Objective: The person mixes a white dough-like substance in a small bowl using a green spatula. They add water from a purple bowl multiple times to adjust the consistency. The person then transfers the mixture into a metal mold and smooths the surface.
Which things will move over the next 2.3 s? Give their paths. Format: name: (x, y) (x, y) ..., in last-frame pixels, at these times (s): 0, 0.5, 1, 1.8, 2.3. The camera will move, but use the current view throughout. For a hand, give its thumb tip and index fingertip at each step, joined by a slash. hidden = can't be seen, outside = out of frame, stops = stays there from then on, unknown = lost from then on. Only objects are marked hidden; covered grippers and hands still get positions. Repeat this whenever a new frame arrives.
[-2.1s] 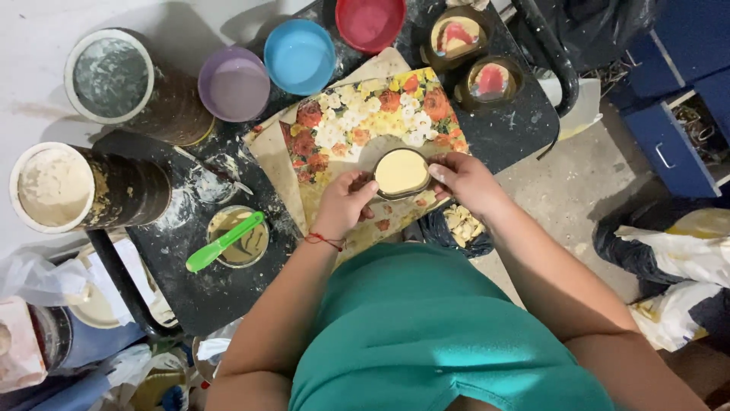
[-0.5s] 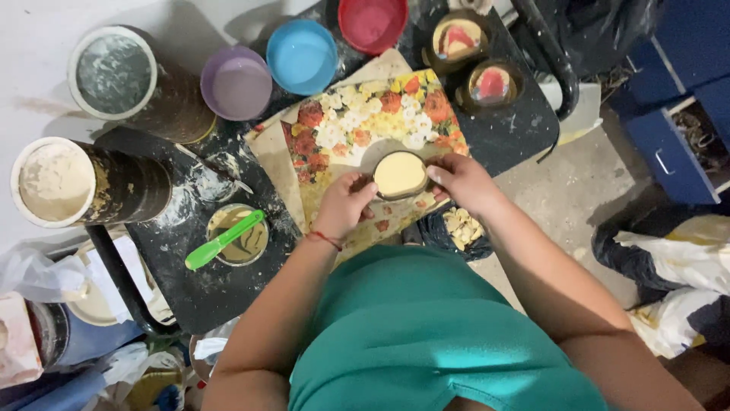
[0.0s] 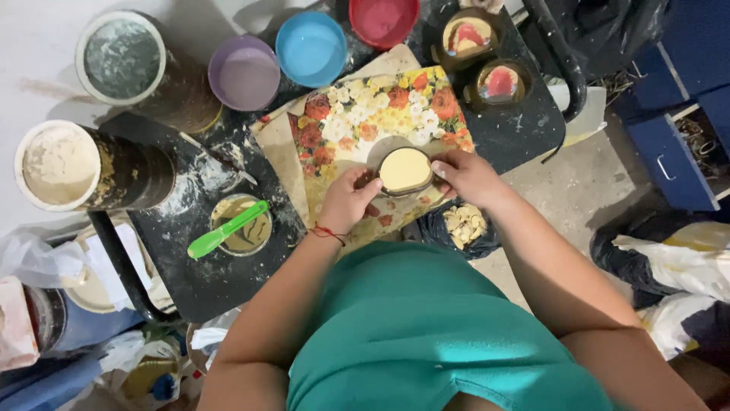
metal mold filled with cream-colored paste: (405, 170) (398, 174) (377, 193) stops
left hand: (383, 180)/(375, 177) (285, 216)/(256, 194) (280, 250)/(220, 192) (274, 237)/(224, 188) (282, 243)/(229, 191)
right hand: (435, 164)/(435, 163) (380, 146)/(404, 150) (278, 241)/(261, 233) (415, 196)/(390, 200) (370, 191)/(351, 179)

